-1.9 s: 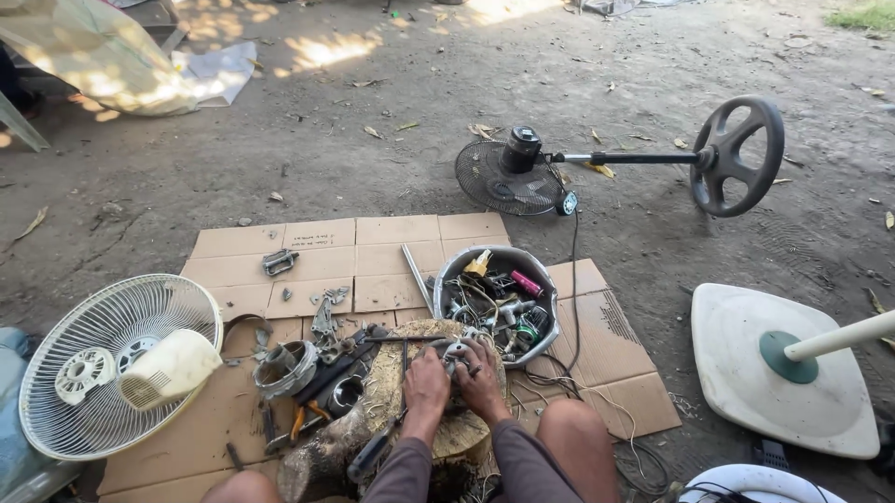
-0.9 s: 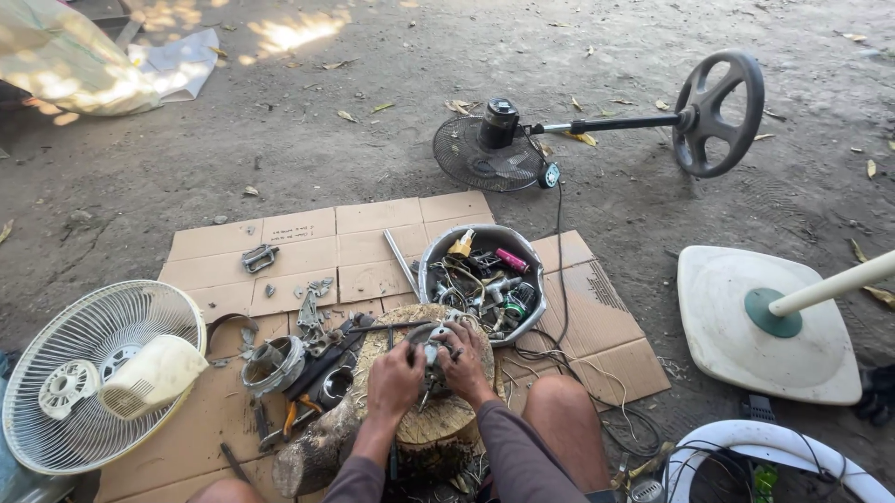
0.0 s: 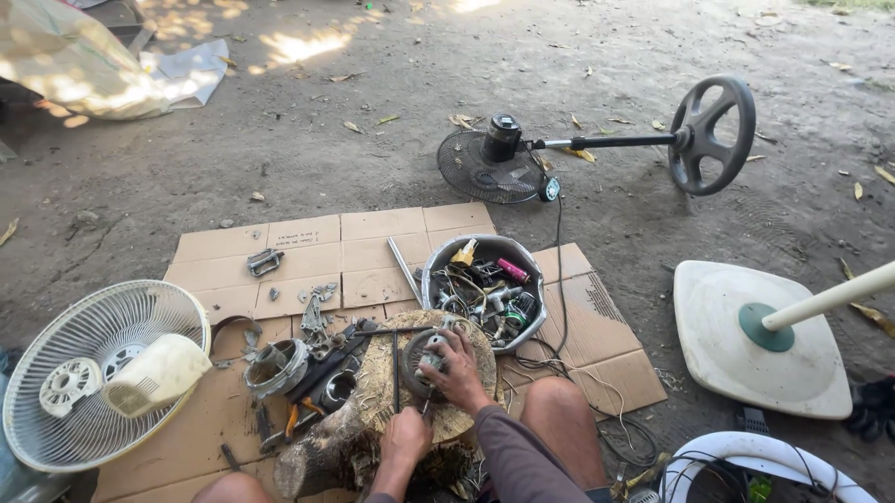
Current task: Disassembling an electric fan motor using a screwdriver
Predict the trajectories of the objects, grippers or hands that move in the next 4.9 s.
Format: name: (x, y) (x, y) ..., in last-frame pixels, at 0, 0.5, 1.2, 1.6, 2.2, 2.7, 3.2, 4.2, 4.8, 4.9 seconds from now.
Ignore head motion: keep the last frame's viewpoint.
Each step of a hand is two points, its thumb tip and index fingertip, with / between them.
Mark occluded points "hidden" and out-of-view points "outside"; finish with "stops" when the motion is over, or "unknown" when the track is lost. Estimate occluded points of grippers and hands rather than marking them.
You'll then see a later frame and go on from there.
metal fan motor: (434, 358) (438, 353) (450, 345) (448, 349) (445, 357) (447, 356) (439, 345) (455, 330) stops
black-handled screwdriver: (364, 442) (364, 442) (364, 442) (364, 442) (384, 468) (399, 488) (376, 435) (422, 408) stops
left hand: (421, 426)/(419, 432) (413, 411)/(407, 413) (465, 385)/(416, 354) (454, 392)/(422, 366) (400, 370)/(391, 371) outside (392, 470)/(376, 433) (428, 440)/(423, 397) (426, 442)/(415, 406) (426, 442)/(415, 405)
right hand: (420, 366)/(427, 354) (420, 392)/(446, 332) (435, 337)/(482, 341) (438, 330)/(478, 338) (466, 334)/(489, 337) (452, 332)/(466, 338) (432, 333)/(461, 309) (452, 341)/(458, 297) stops

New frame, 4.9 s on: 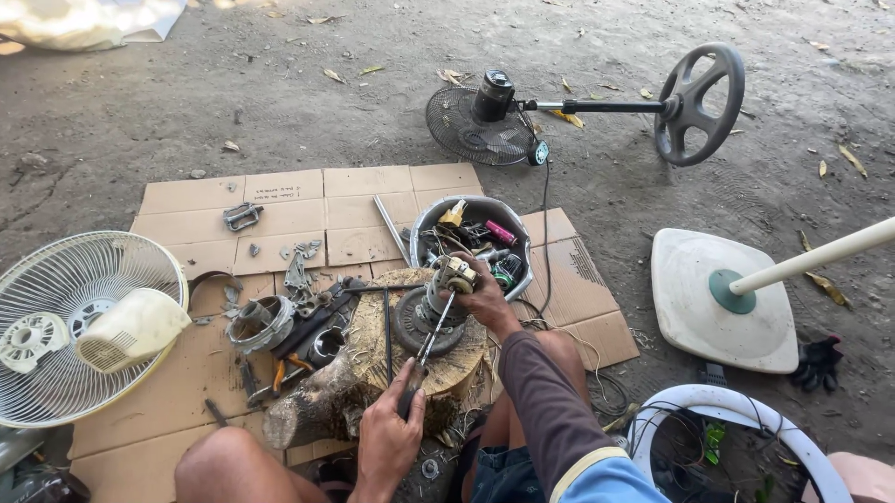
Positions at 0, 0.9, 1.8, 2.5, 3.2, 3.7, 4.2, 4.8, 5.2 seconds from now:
metal fan motor: (447, 288) (449, 289) (438, 293) (441, 296) (434, 293) (428, 296) (434, 295) (434, 305) (434, 297)
black-handled screwdriver: (422, 359) (421, 365) (419, 370) (392, 377) (354, 380) (364, 377) (348, 352) (436, 262) (434, 260)
left hand: (419, 397)/(408, 362) (420, 394)/(411, 361) (420, 400)/(412, 374) (389, 406)/(388, 407) (369, 403)/(359, 400) (379, 400)/(365, 385) (359, 380)/(351, 357) (459, 264)/(452, 259) (459, 264)/(452, 255)
right hand: (443, 299)/(453, 254) (439, 302)/(446, 259) (430, 309)/(432, 262) (429, 311)/(439, 263) (426, 318)/(446, 259) (425, 324)/(445, 256) (423, 317)/(444, 270) (411, 325)/(434, 272) (409, 316)/(440, 264)

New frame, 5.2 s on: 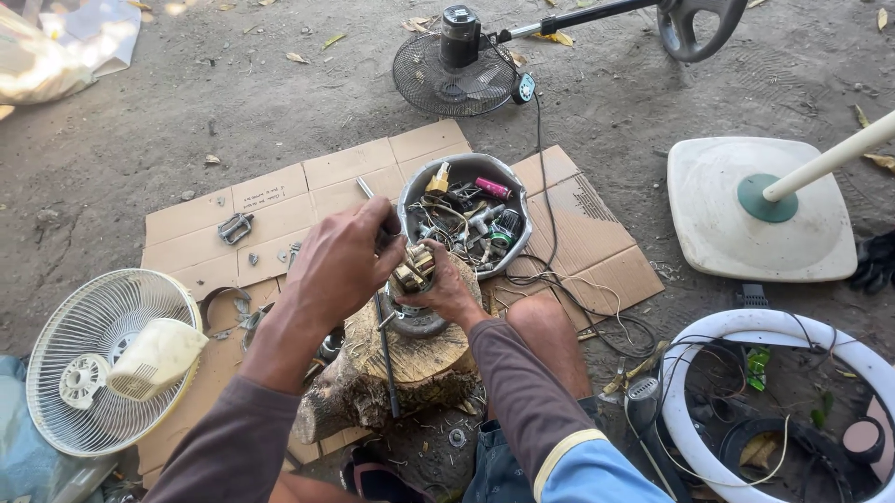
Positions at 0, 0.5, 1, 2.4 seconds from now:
black-handled screwdriver: (387, 240) (403, 238) (405, 233) (396, 235)

